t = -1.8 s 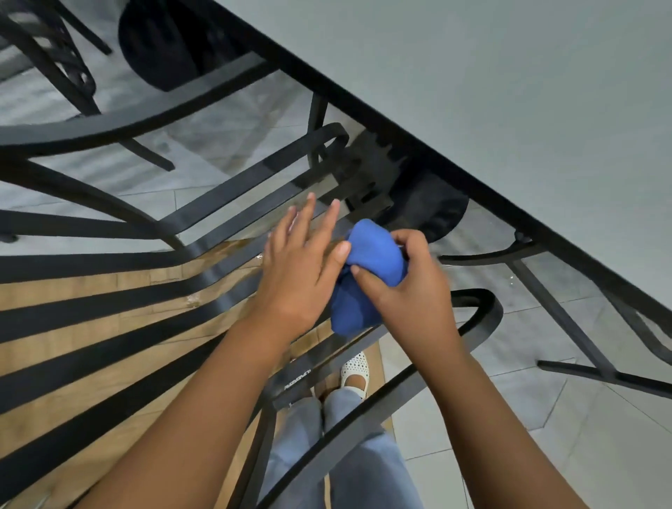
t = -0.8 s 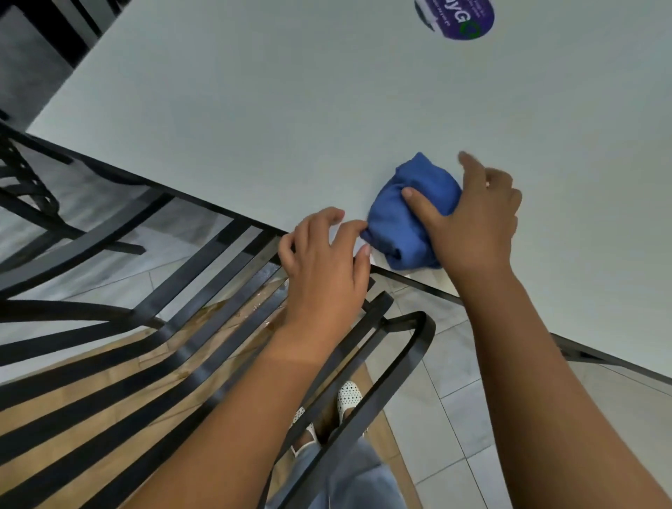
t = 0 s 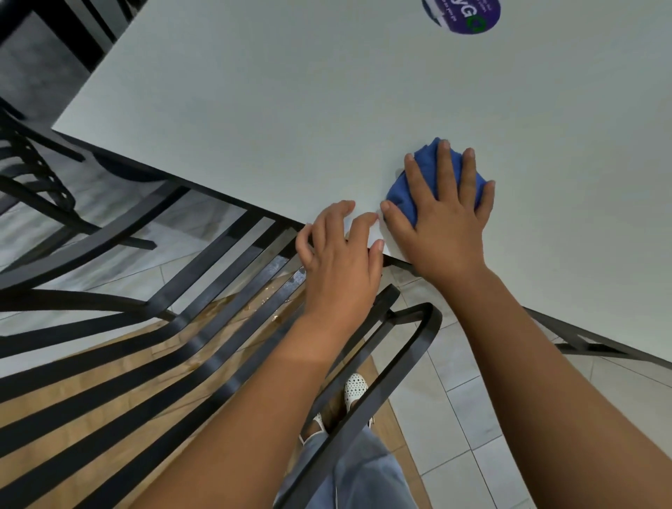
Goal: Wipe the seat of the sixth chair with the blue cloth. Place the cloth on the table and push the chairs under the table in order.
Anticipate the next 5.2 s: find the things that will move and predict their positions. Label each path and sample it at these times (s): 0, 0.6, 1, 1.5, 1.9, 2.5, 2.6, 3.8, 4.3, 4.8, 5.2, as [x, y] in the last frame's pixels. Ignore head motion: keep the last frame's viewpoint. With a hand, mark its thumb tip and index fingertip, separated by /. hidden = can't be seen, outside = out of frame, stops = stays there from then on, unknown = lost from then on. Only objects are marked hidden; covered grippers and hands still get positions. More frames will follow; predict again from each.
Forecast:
blue cloth: [436, 184] [436, 201] stops
dark grey slatted armchair: [215, 346] [215, 346] [215, 346] [215, 346] [215, 346] [215, 346] [215, 346] [167, 391] [202, 415] [244, 419] [258, 410]
left hand: [375, 239]/[369, 216] [322, 307]/[320, 269] [260, 364]/[258, 352] [202, 442]/[198, 436] [167, 484]/[181, 444] outside/[114, 470] outside/[106, 471] outside outside outside outside
right hand: [389, 198]/[412, 153] [340, 307]/[354, 255] [280, 368]/[293, 340] [225, 430]/[242, 443] [171, 493]/[205, 439] outside/[150, 456] outside/[141, 461] outside outside outside outside

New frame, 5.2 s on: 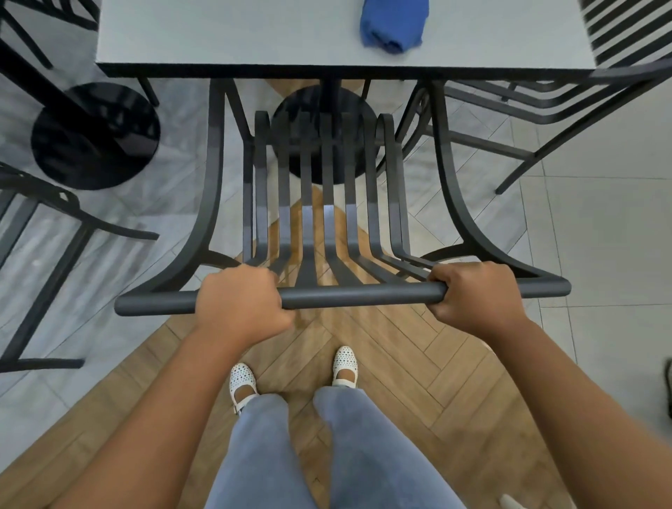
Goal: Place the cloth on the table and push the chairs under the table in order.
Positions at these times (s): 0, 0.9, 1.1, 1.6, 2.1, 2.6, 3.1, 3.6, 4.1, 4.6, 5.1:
dark grey slatted armchair: [330, 239] [332, 212] [334, 210] [335, 211] [333, 198] [330, 197] [316, 199] [307, 237] stops
left hand: [289, 297]/[279, 281] [287, 240]/[279, 232] [293, 228]/[283, 222] [301, 222]/[292, 213] [299, 224]/[296, 211] [364, 225]/[342, 215] [482, 236]/[436, 201] [590, 211]/[547, 190] [588, 199]/[567, 180] [662, 151]/[631, 140] outside
right hand: [436, 301]/[440, 299] [432, 243]/[437, 249] [435, 231]/[441, 237] [441, 216]/[448, 228] [440, 225]/[449, 225] [422, 227]/[440, 218] [483, 227]/[483, 200] [594, 201]/[567, 187] [590, 190]/[589, 176] [662, 157]/[657, 139] outside

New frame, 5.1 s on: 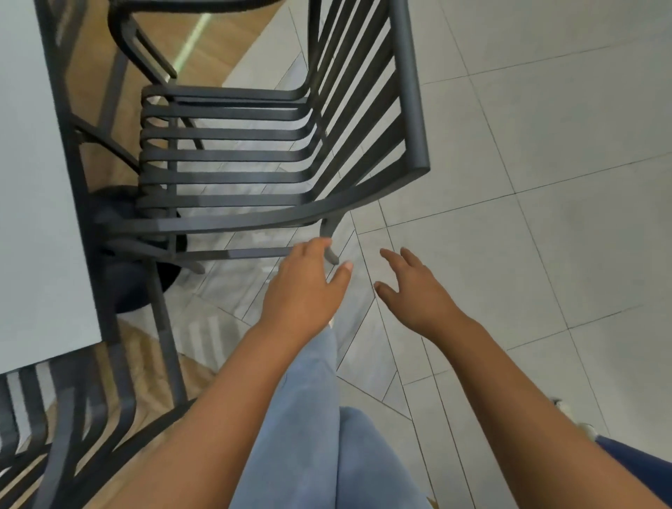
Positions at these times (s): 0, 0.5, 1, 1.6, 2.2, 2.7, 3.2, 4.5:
dark grey slatted armchair: [299, 147] [299, 147] [299, 147] [302, 153] [302, 166] [301, 151] [306, 146] [283, 149]
left hand: [347, 258]/[333, 237] [379, 136]/[363, 132] [446, 49]/[379, 60] [400, 64]/[342, 62] [395, 73]/[380, 89] [392, 78]/[378, 93] [417, 58]/[409, 73] [376, 68]/[375, 91]
right hand: [375, 279]/[383, 243] [408, 174]/[409, 147] [423, 54]/outside outside outside outside outside outside

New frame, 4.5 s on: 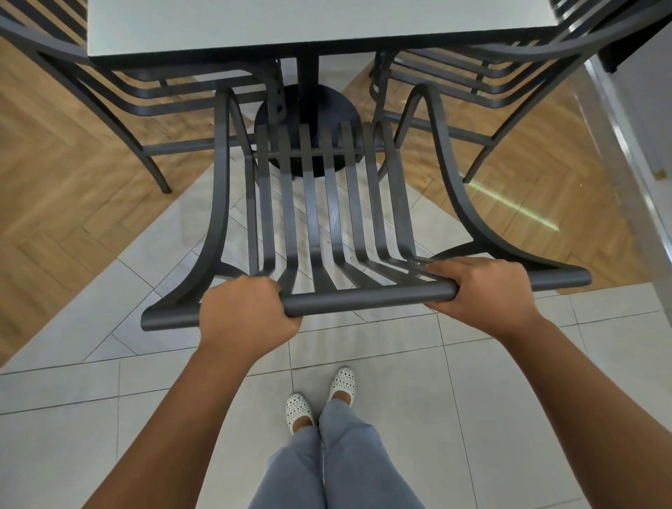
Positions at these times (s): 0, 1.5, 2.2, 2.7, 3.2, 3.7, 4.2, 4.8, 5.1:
left hand: [292, 302]/[276, 301] [399, 297]/[349, 262] [475, 221]/[439, 208] [522, 213]/[505, 195] [592, 212]/[560, 204] [605, 170]/[590, 189] [654, 112]/[607, 98] outside outside
right hand: [426, 294]/[428, 273] [417, 284]/[421, 260] [462, 239]/[457, 205] [525, 209]/[538, 186] [601, 208]/[604, 193] [655, 182]/[668, 202] [657, 132]/[657, 123] outside outside

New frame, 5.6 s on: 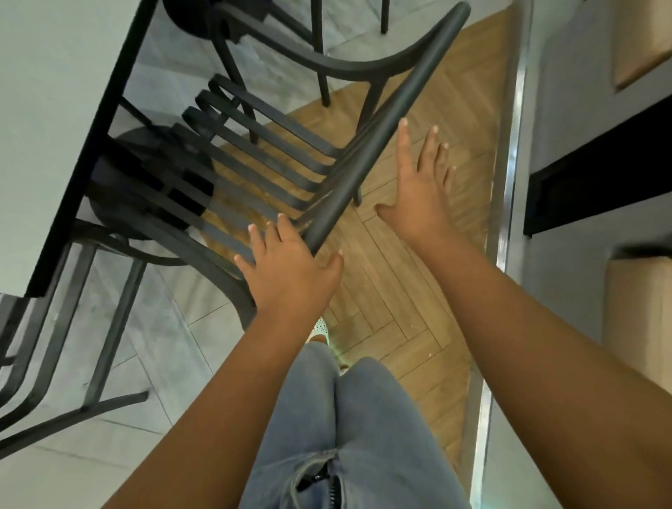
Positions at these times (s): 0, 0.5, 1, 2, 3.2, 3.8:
dark grey slatted armchair: [299, 194] [292, 204] [281, 203] [291, 198] [319, 173] [291, 164]
left hand: [339, 245]/[283, 211] [325, 242]/[282, 232] [314, 238]/[293, 245] [340, 221]/[328, 239] [411, 159]/[403, 177] [360, 149]/[350, 172]
right hand: [379, 205]/[407, 117] [406, 139]/[380, 56] [399, 115]/[365, 77] [409, 89]/[406, 92] [429, 32]/[432, 22] [384, 27]/[387, 10]

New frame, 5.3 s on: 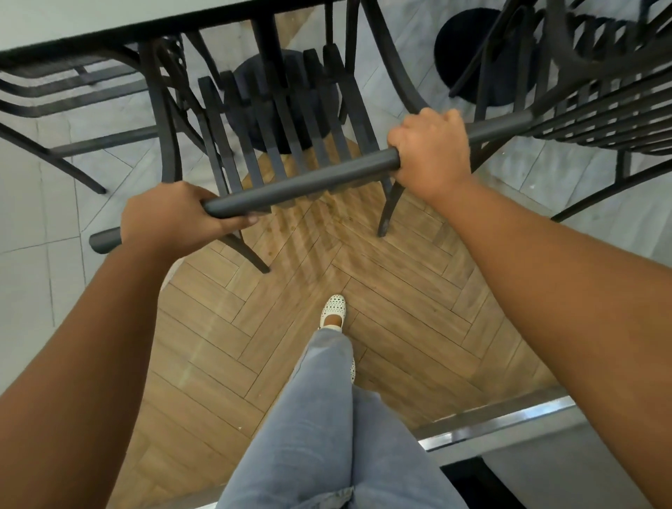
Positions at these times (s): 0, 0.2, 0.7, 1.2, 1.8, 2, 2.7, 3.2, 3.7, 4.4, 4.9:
dark grey slatted armchair: [299, 173] [299, 171] [297, 176] [288, 157] stops
dark grey slatted armchair: [604, 94] [604, 94] [604, 94] [604, 94] [604, 94] [604, 94] [604, 94] [604, 94] [604, 94] [607, 126] [616, 130]
left hand: [259, 215]/[217, 221] [272, 220]/[229, 221] [368, 182]/[357, 146] [463, 182]/[496, 109] [554, 206]/[580, 183] [610, 210]/[617, 194] outside outside outside outside outside
right hand: [394, 155]/[399, 149] [398, 155]/[396, 142] [405, 169]/[406, 131] [444, 183]/[501, 129] [503, 219]/[555, 196] [552, 226]/[593, 205] outside outside outside outside outside

